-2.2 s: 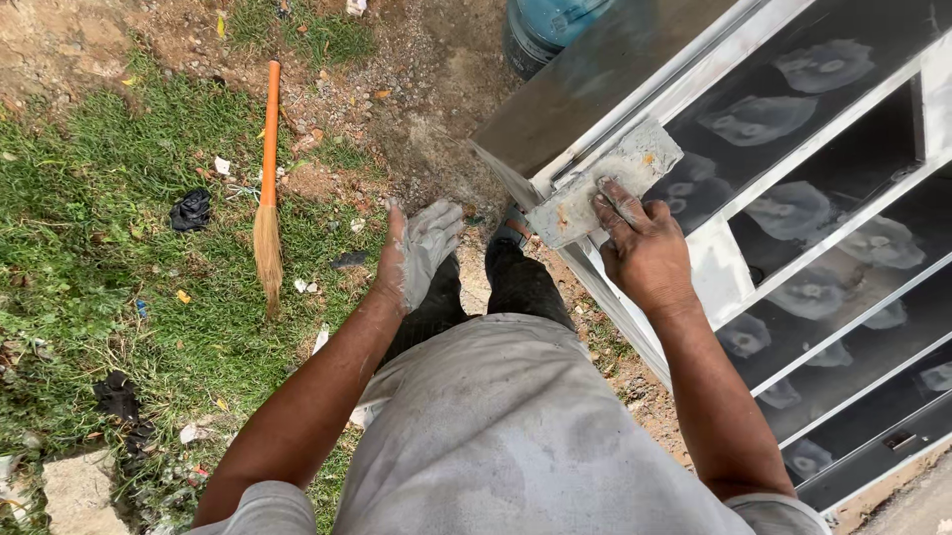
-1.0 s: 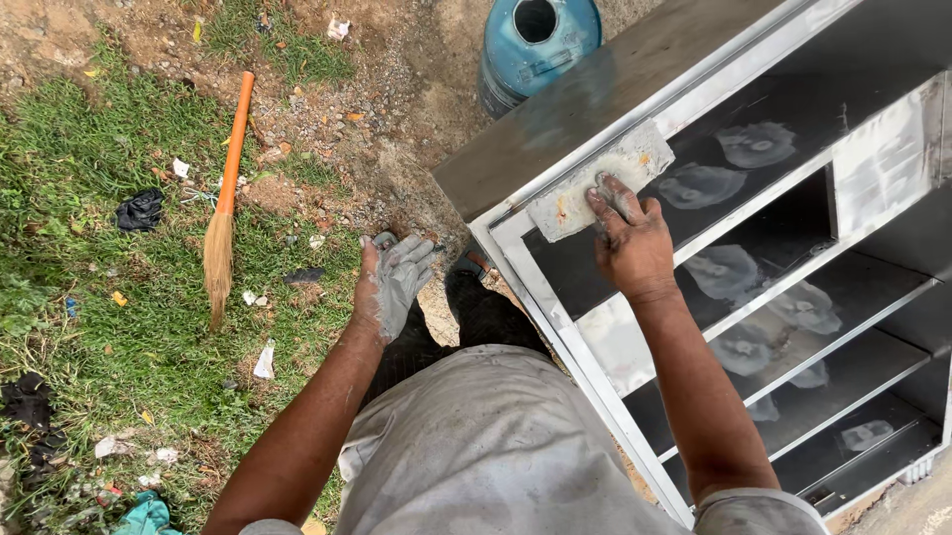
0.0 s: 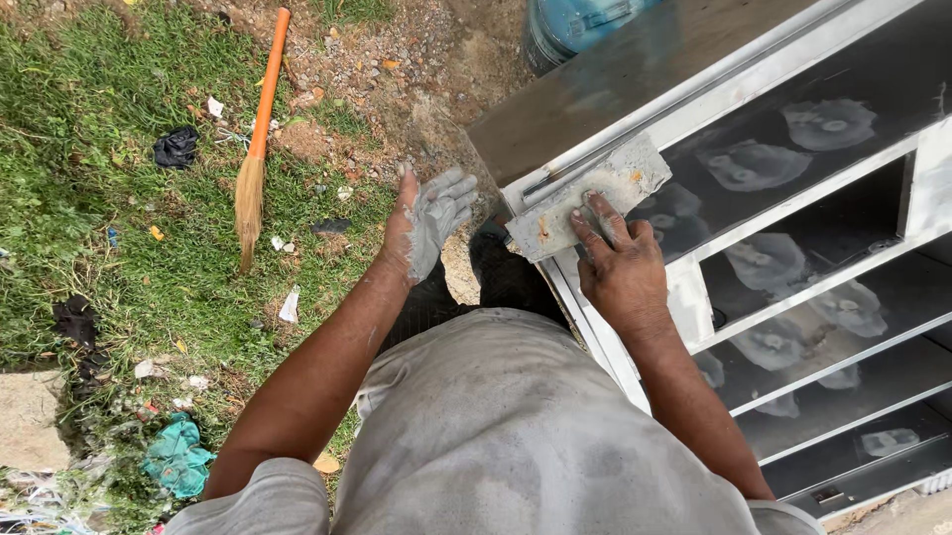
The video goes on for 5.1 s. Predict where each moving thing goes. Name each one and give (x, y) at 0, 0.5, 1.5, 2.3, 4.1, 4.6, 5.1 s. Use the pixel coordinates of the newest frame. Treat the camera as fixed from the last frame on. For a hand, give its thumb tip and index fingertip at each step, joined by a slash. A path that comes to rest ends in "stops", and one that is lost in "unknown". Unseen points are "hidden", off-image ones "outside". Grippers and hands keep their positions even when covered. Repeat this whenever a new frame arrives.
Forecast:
wide metal putty knife: (589, 198) (632, 227) (716, 120) (778, 145) hidden hidden hidden
left hand: (402, 171)/(460, 175) (366, 195)/(426, 199) (362, 195)/(422, 194) (371, 184)/(427, 186) (396, 16)/(444, 38) outside/(572, 45) outside/(611, 90)
right hand: (588, 261)/(573, 218) (633, 288)/(613, 243) (715, 187)/(709, 129) (762, 190)/(772, 141) (453, 204)/(464, 208) unknown

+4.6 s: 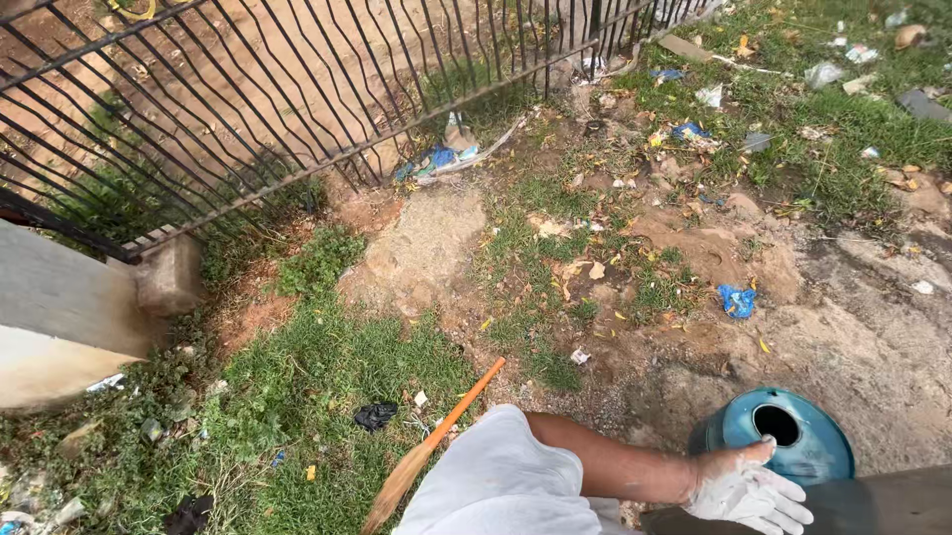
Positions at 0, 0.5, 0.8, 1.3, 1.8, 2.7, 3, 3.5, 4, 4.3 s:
left hand: (770, 443)/(798, 502) (866, 487)/outside outside outside unknown

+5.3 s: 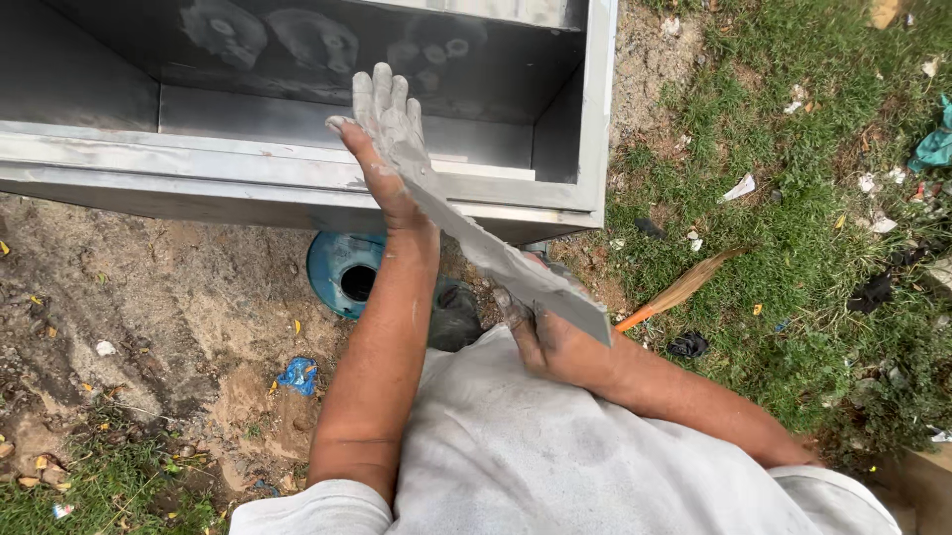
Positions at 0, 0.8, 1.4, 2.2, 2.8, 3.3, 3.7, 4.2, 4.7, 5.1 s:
wide metal putty knife: (498, 260) (632, 44) (672, 231) (651, 234) (581, 239) (527, 308) (590, 256) (465, 294) (468, 277) (470, 281)
left hand: (328, 129)/(361, 72) (401, 322)/(429, 277) (375, 296)/(407, 256) (398, 279)/(437, 249) (353, 263)/(415, 243) (509, 314)/(563, 259) (558, 266)/(551, 227) (536, 347)/(514, 329) (531, 333)/(512, 316) (532, 332)/(513, 314)
right hand: (519, 305)/(517, 279) (664, 71)/(652, 59) (731, 276)/(689, 237) (668, 290)/(656, 245) (546, 296)/(574, 251) (568, 363)/(533, 330) (651, 310)/(608, 256) (635, 154)/(664, 80) (627, 237)/(645, 175) (615, 259)/(629, 209)

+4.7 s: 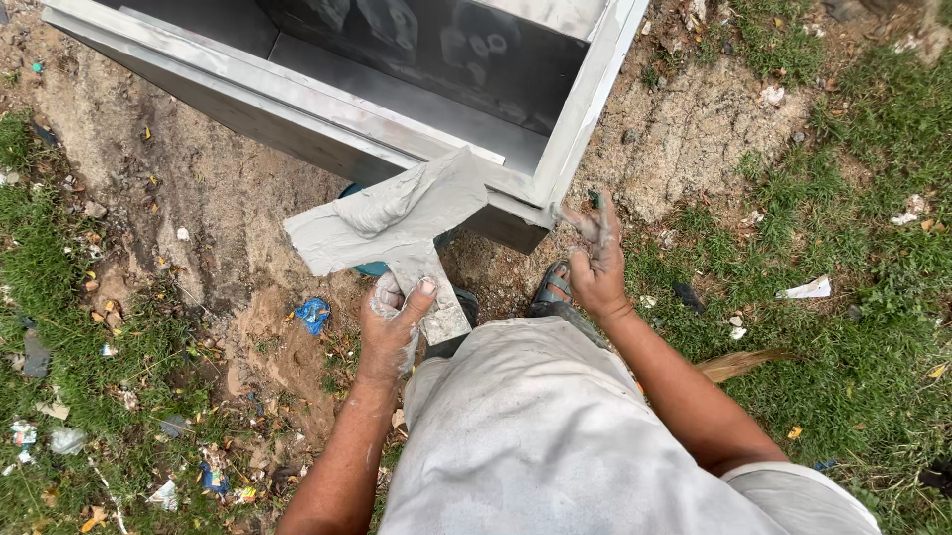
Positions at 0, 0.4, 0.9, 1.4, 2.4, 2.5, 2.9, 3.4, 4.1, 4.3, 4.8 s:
wide metal putty knife: (388, 217) (389, 221) (408, 190) (333, 139) (332, 291) (377, 297) (389, 243) (404, 304) (721, 64) outside (664, 94)
left hand: (427, 288)/(425, 272) (428, 287)/(426, 271) (429, 275)/(431, 255) (324, 225)/(338, 210) (224, 279)/(286, 275) (266, 294)/(324, 286) (345, 358)/(370, 322) (398, 391)/(408, 370) (720, 161)/(694, 150) (735, 131)/(708, 153) (567, 96)/(647, 40)
right hand: (579, 248)/(606, 186) (564, 268)/(578, 215) (584, 199)/(611, 145) (496, 243)/(558, 230) (393, 311)/(331, 289) (437, 322)/(422, 280) (535, 260)/(500, 191) (557, 216)/(506, 217) (778, 162)/(754, 125) (830, 84)/(806, 53) (737, 112)/(690, 109)

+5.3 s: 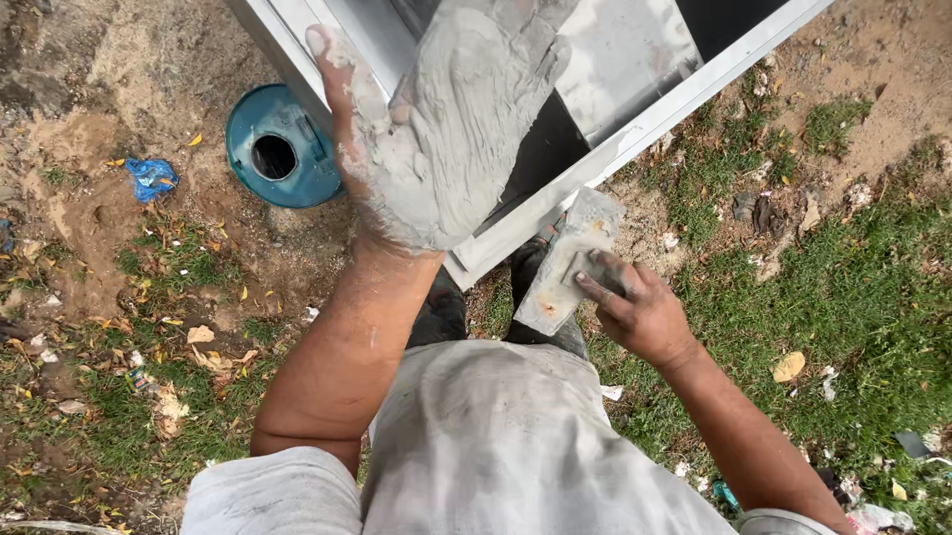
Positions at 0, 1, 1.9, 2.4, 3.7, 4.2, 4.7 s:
wide metal putty knife: (568, 262) (649, 213) (729, 87) (707, 180) (558, 209) (566, 214) (562, 252)
left hand: (338, 66)/(484, 11) (296, 178)/(389, 126) (251, 239)/(323, 170) (258, 243)/(330, 181) (399, 159)/(465, 110) (423, 155)/(496, 120) (394, 161)/(468, 125)
right hand: (608, 312)/(582, 278) (680, 260)/(652, 226) (684, 153)/(681, 113) (661, 255)/(662, 221) (575, 278)/(567, 225) (581, 287)/(573, 233) (573, 301)/(562, 251)

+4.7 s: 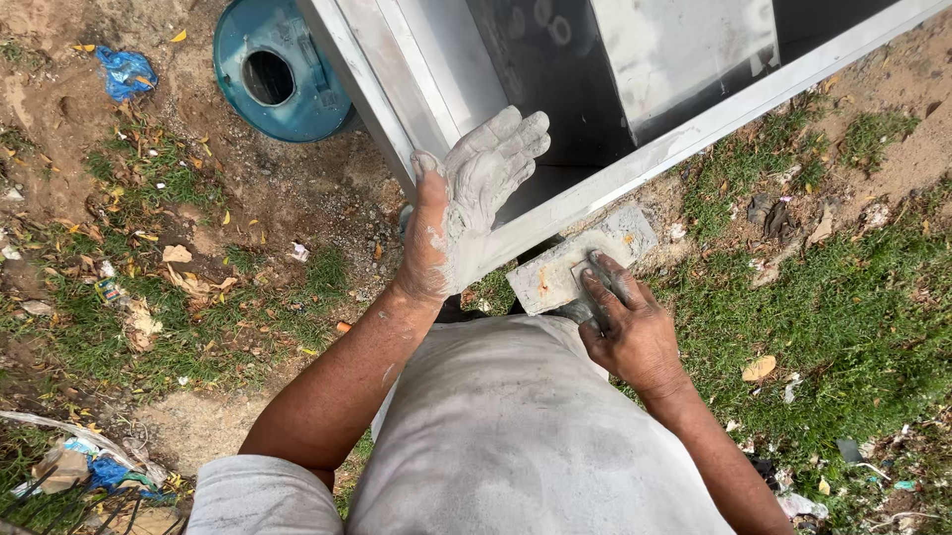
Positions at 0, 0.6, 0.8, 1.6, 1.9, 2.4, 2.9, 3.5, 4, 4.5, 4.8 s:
wide metal putty knife: (582, 260) (606, 265) (673, 220) (629, 208) (621, 192) (622, 206) (628, 261) (669, 176) (532, 412) (535, 393) (495, 452)
left hand: (419, 163)/(510, 116) (375, 176)/(465, 125) (363, 177)/(454, 119) (317, 204)/(407, 139) (364, 190)/(450, 133) (384, 177)/(464, 126) (366, 191)/(451, 139) (238, 257)/(335, 188) (327, 248)/(373, 145) (388, 464)/(453, 388) (470, 458)/(491, 400)
right hand: (584, 314)/(582, 261) (616, 314)/(604, 261) (668, 284)/(669, 234) (644, 279)/(636, 224) (630, 258)/(626, 202) (628, 282)/(627, 226) (638, 304)/(636, 251) (651, 216)/(651, 196) (490, 439)/(485, 416) (519, 438)/(517, 411) (490, 496)/(481, 474)

